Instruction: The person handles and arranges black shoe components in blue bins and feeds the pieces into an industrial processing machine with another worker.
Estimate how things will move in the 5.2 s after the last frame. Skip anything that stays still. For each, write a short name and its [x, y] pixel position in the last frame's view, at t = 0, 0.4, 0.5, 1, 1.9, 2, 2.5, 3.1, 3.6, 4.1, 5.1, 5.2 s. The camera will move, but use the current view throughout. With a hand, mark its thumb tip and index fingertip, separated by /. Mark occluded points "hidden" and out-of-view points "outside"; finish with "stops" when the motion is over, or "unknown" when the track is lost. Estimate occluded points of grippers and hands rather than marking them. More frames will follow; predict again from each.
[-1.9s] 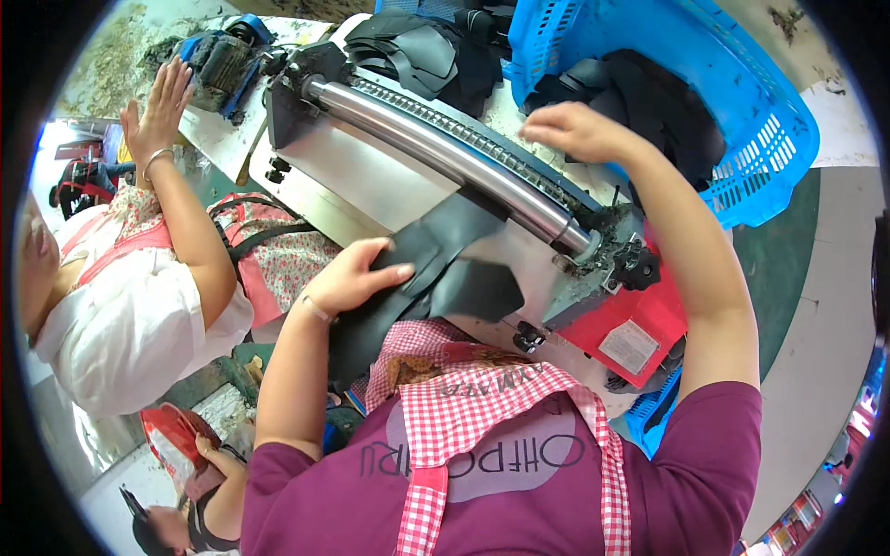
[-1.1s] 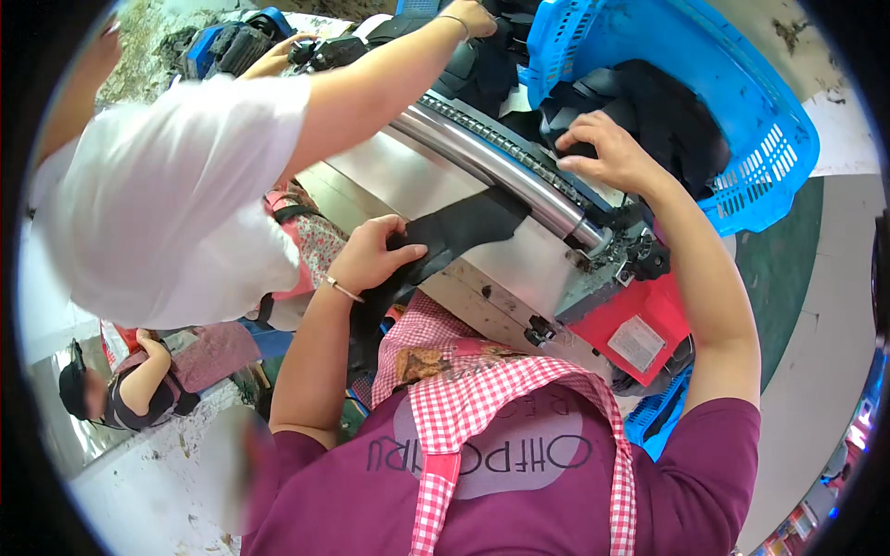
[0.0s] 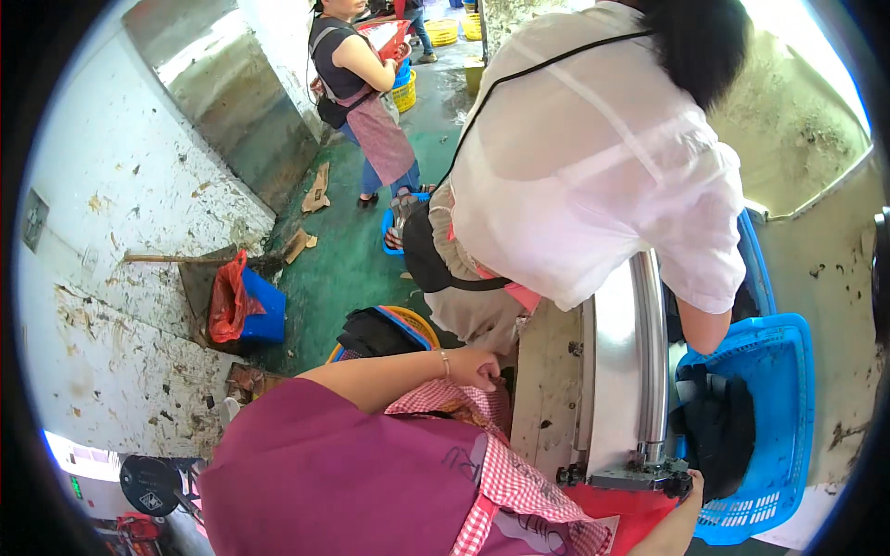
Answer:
thick bundle of black shoe pieces: hidden hidden hidden hidden outside outside outside outside outside [463, 504] [496, 487] [495, 484]
pale rubber band: hidden hidden hidden hidden outside outside outside outside outside [467, 497] [500, 521] [547, 505]
left hand: [490, 391]/[492, 373] [481, 400]/[484, 386] [485, 396]/[491, 382] [519, 494]/[511, 500] outside outside [510, 555]/[509, 539] outside outside [456, 463]/[475, 488] [448, 456]/[495, 454] [448, 455]/[505, 461]
right hand: [681, 462]/[681, 466] [712, 475]/[723, 476] [734, 496]/[745, 502] [495, 539]/[503, 533] outside outside [491, 555]/[490, 548] outside outside [433, 525]/[442, 530] outside [587, 539]/[567, 555]

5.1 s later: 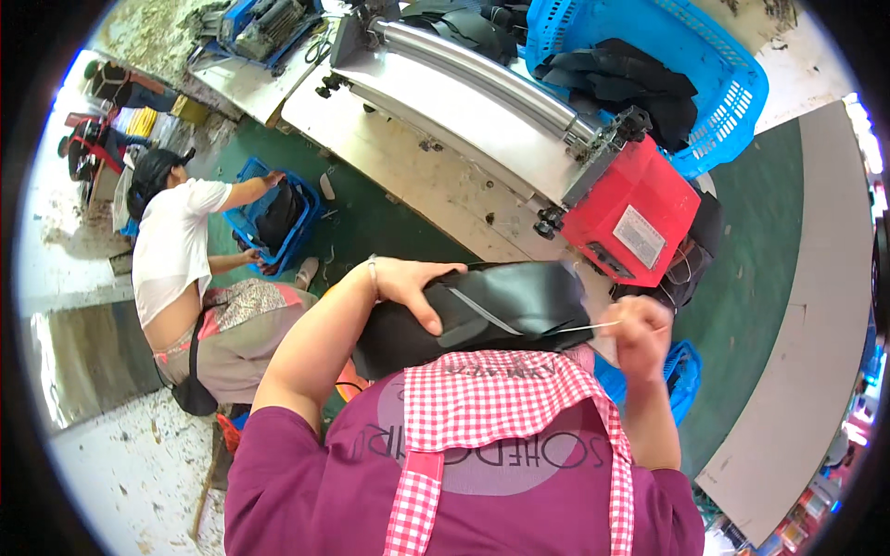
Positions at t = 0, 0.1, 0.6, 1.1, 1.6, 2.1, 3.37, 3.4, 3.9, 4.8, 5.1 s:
thick bundle of black shoe pieces: [480, 311] [469, 310] [436, 281] [467, 213] [466, 217] [492, 228] [474, 106] [477, 95] [457, 126] [469, 110] [468, 108]
pale rubber band: [535, 331] [557, 275] hidden hidden hidden hidden hidden hidden hidden hidden hidden
bunch of black shoe pieces with grey backing: hidden hidden hidden hidden hidden hidden hidden hidden hidden [536, 35] [533, 61]
left hand: [432, 336]/[472, 289] [426, 335]/[482, 284] [388, 297]/[447, 267] [403, 262]/[465, 220] [454, 223]/[472, 217] [466, 264]/[489, 217] [428, 204]/[445, 174] [424, 194]/[438, 171] [423, 195]/[439, 175] [429, 160]/[427, 157] [425, 175]/[436, 168]
right hand: [614, 312]/[623, 333] [625, 263]/[629, 293] [528, 305]/[532, 276] [521, 300]/[533, 261] [520, 260]/[531, 248] [534, 281]/[548, 260] [513, 168]/[508, 143] [516, 148]/[510, 122] [544, 64]/[538, 63] [581, 39]/[563, 34] [563, 63]/[549, 60]

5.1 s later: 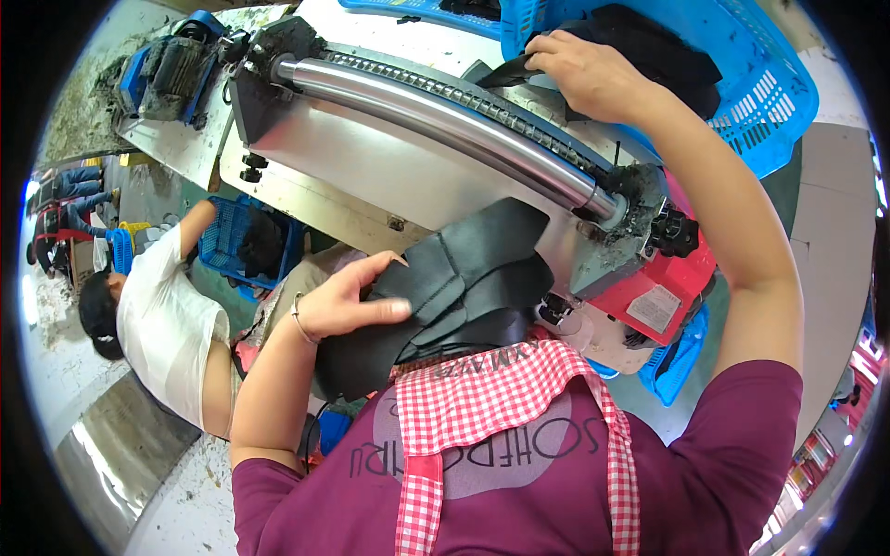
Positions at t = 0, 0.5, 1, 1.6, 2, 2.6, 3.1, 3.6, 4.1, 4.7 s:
thick bundle of black shoe pieces: [445, 292] [424, 311] [423, 327] [421, 310] [450, 332] [468, 345] stops
bunch of black shoe pieces with grey backing: [515, 69] [519, 99] [539, 94] [529, 84] [771, 108] [703, 288] [764, 308] [684, 300] [681, 297] [662, 293]
left hand: [407, 306]/[416, 276] [380, 331]/[396, 282] [373, 336]/[394, 281] [404, 293]/[399, 276] [412, 333]/[407, 305] [423, 346]/[418, 316] [420, 355]/[416, 321] [421, 353]/[419, 318] [415, 356]/[412, 319] [413, 368]/[426, 324]
right hand: [560, 71]/[537, 64] [562, 84]/[557, 72] [575, 92]/[573, 70] [561, 102]/[564, 89] [776, 99]/[784, 86] [660, 346]/[657, 331] [725, 339]/[733, 327] [680, 304]/[696, 290] [692, 284]/[712, 267] [668, 257]/[699, 239]

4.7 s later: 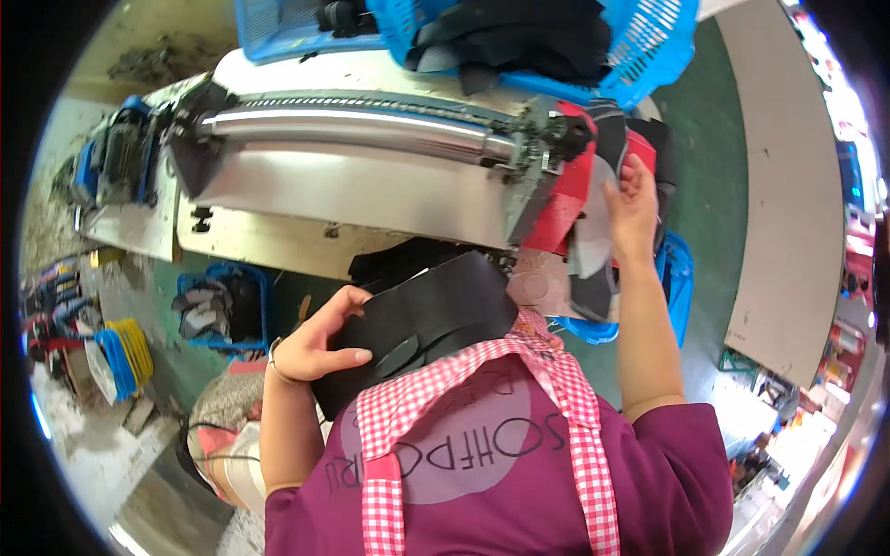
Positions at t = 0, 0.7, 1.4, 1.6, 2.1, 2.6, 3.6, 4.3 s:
thick bundle of black shoe pieces: [414, 324] [359, 251] [345, 270] [372, 247] [372, 273] [436, 273] stops
bunch of black shoe pieces with grey backing: hidden hidden [406, 76] [390, 54] [381, 77] [505, 25] [608, 194] [607, 191]
left hand: [370, 354]/[374, 310] [328, 252]/[331, 238] [321, 276]/[323, 232] [351, 226]/[341, 214] [356, 209]/[341, 197] [430, 292]/[423, 256] stops
right hand: [603, 185]/[629, 157] [423, 93]/[421, 99] [447, 58]/[451, 55] [440, 21]/[432, 22] [446, 56]/[434, 52] [577, 8]/outside [610, 296]/[607, 259] [590, 204]/[630, 172]

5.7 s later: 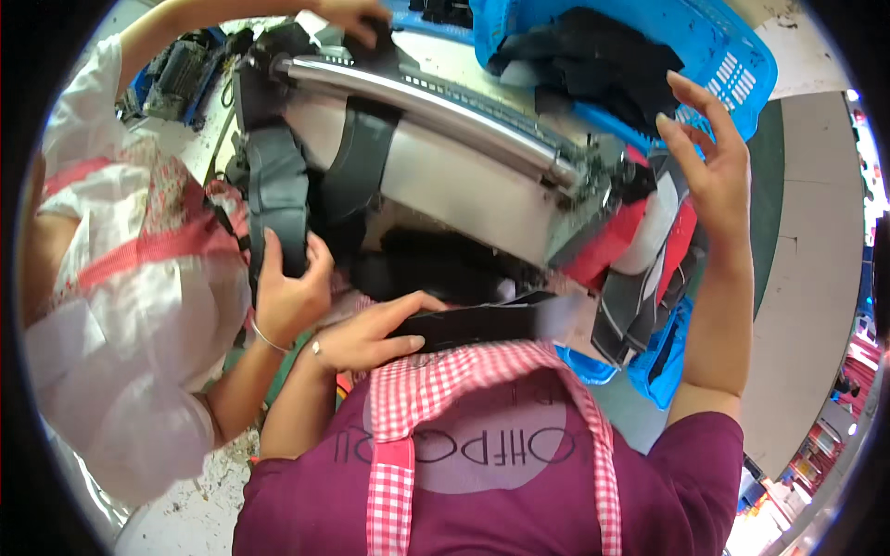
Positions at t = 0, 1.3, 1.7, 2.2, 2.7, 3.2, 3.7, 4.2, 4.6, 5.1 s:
thick bundle of black shoe pieces: [466, 322] [434, 255] [434, 273] [431, 285] [434, 279] [432, 267] [424, 253] [432, 235] [437, 238] [465, 274]
bunch of black shoe pieces with grey backing: hidden [488, 62] [521, 66] [511, 76] [730, 87] [642, 245] stops
bunch of black shoe pieces with grey backing: hidden hidden hidden hidden hidden hidden [494, 113] [514, 111] [501, 92] [687, 86]
left hand: [424, 339]/[442, 301] [398, 258]/[396, 257] [392, 298]/[394, 270] [396, 299]/[399, 258] [400, 281]/[400, 269] [400, 272]/[401, 248] [397, 256]/[402, 213] [419, 243]/[406, 220] [429, 183]/[416, 159] [435, 293]/[450, 258]
right hand: [667, 117]/[676, 80] [538, 64]/[530, 60] [562, 33]/[553, 27] [549, 70]/[547, 54] [754, 123]/[766, 79] [625, 328]/[631, 280] [517, 100]/[507, 83] [532, 109]/[530, 100] [527, 105]/[522, 102] [739, 98]/[747, 94]

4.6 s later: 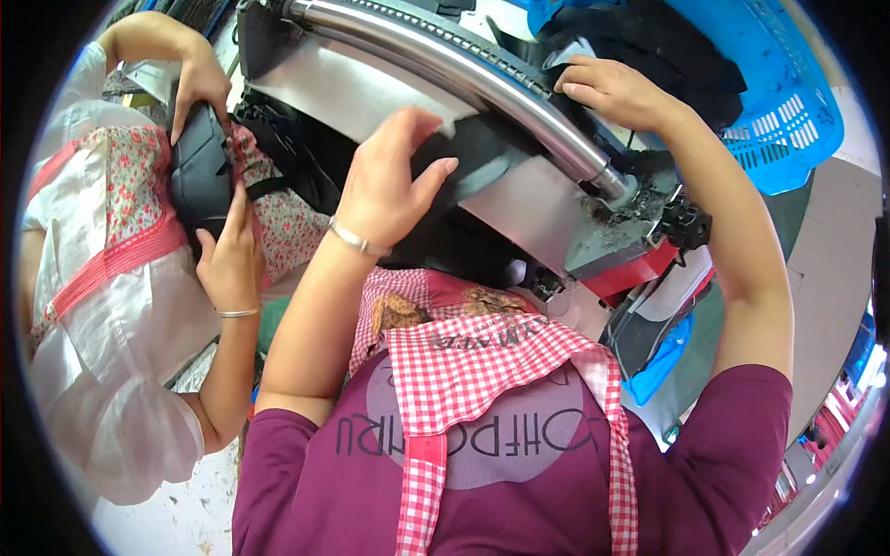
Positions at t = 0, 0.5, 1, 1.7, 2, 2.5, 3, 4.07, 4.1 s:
thick bundle of black shoe pieces: [445, 229] [472, 250] [454, 237] [447, 239] [445, 299] [426, 231] [449, 267] [444, 260] [443, 247]
bunch of black shoe pieces with grey backing: [545, 58] [780, 141] [677, 279] [675, 306] stops
bunch of black shoe pieces with grey backing: hidden hidden hidden hidden [553, 62] [531, 35] [634, 5] [571, 36] [571, 29]
left hand: [443, 163]/[431, 133] [436, 266]/[457, 231] [431, 261]/[446, 239] [407, 238]/[395, 237] [396, 322]/[414, 274] [412, 234]/[386, 222] [403, 293]/[405, 262] [416, 270]/[414, 229] [420, 249]/[414, 215]
right hand: [574, 81]/[568, 75] [825, 176]/[834, 177] [613, 360]/[628, 332] [573, 89]/[564, 85] [606, 49]/[590, 19] [569, 72]/[559, 64] outside [624, 23]/[618, 17] [629, 14]/[621, 8]

